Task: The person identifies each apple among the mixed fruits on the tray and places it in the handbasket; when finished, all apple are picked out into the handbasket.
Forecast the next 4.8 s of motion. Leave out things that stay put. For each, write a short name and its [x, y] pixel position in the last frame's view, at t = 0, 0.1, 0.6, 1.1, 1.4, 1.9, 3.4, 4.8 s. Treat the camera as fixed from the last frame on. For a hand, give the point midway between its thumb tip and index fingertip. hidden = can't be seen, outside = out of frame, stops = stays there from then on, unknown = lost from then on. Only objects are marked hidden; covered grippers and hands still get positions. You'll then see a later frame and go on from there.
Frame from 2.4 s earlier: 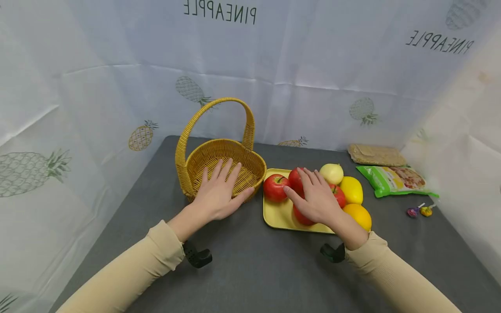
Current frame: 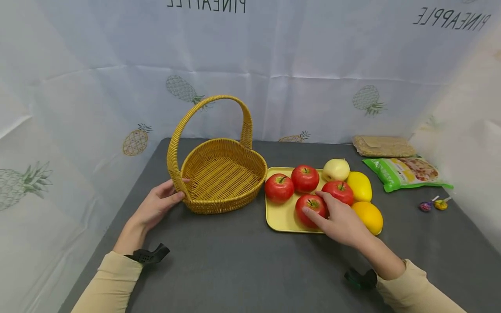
red apple: [310, 210] [310, 211] [307, 212] [302, 204] [292, 191] [271, 180] [239, 162] [225, 156]
left hand: [184, 188] [185, 189] [184, 193] [184, 194] [186, 195] stops
right hand: [310, 203] [310, 205] [307, 211] [302, 201] [292, 189] [271, 177] [238, 161] [223, 155]

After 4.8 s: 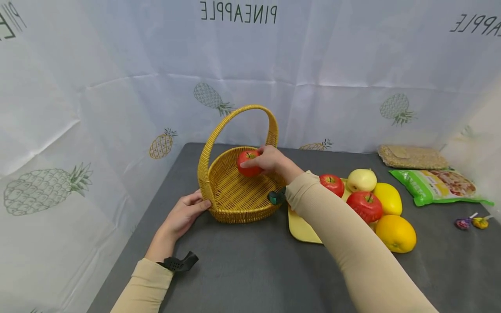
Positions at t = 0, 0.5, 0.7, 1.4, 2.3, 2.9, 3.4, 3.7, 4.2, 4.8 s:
right hand: [247, 161] [245, 165] [246, 165] [251, 162] [271, 170] [294, 185] [313, 191] [330, 192] [356, 183] [365, 192]

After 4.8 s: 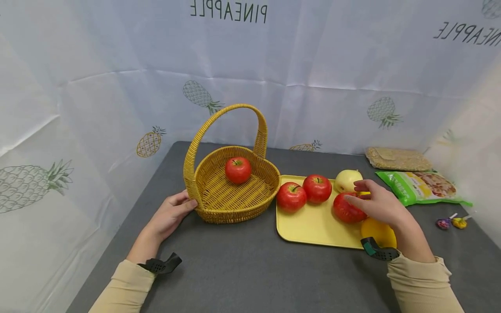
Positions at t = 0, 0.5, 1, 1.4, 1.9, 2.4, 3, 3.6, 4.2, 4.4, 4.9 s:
red apple: [348, 208] [345, 209] [340, 209] [331, 214] [323, 215] [318, 218] [318, 217] [312, 208] [284, 204] [279, 194] [262, 184]
right hand: [352, 192] [349, 195] [345, 199] [333, 208] [323, 212] [318, 216] [319, 216] [315, 206] [288, 202] [282, 193] [264, 181]

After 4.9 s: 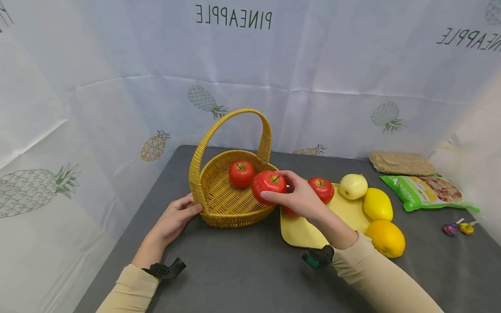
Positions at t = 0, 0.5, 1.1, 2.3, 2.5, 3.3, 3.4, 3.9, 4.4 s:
red apple: [269, 188] [251, 184] [240, 182] [228, 175] [227, 176] [219, 188] stops
right hand: [269, 185] [249, 180] [238, 180] [225, 174] [223, 175] [214, 186] [214, 185] [216, 181] [240, 184]

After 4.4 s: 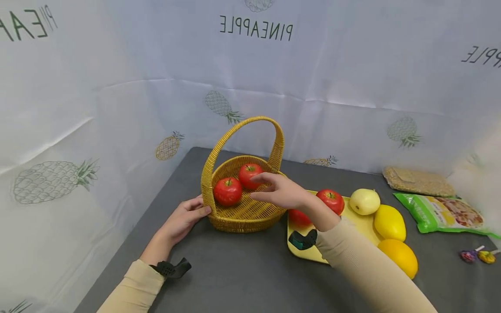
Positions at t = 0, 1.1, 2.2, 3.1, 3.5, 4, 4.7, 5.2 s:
right hand: [251, 189] [321, 198] [341, 202] [334, 198] [335, 201] [338, 202] [339, 197] [334, 191]

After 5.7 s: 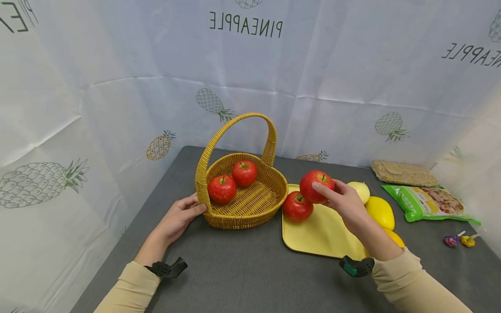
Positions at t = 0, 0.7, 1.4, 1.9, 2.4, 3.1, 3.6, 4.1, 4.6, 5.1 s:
red apple: [317, 187] [306, 184] [296, 185] [288, 186] [275, 188] [264, 193] [258, 196] [255, 196] [253, 197] [248, 197]
right hand: [320, 183] [307, 181] [298, 181] [289, 182] [276, 185] [264, 190] [257, 191] [253, 193] [251, 192] [246, 194]

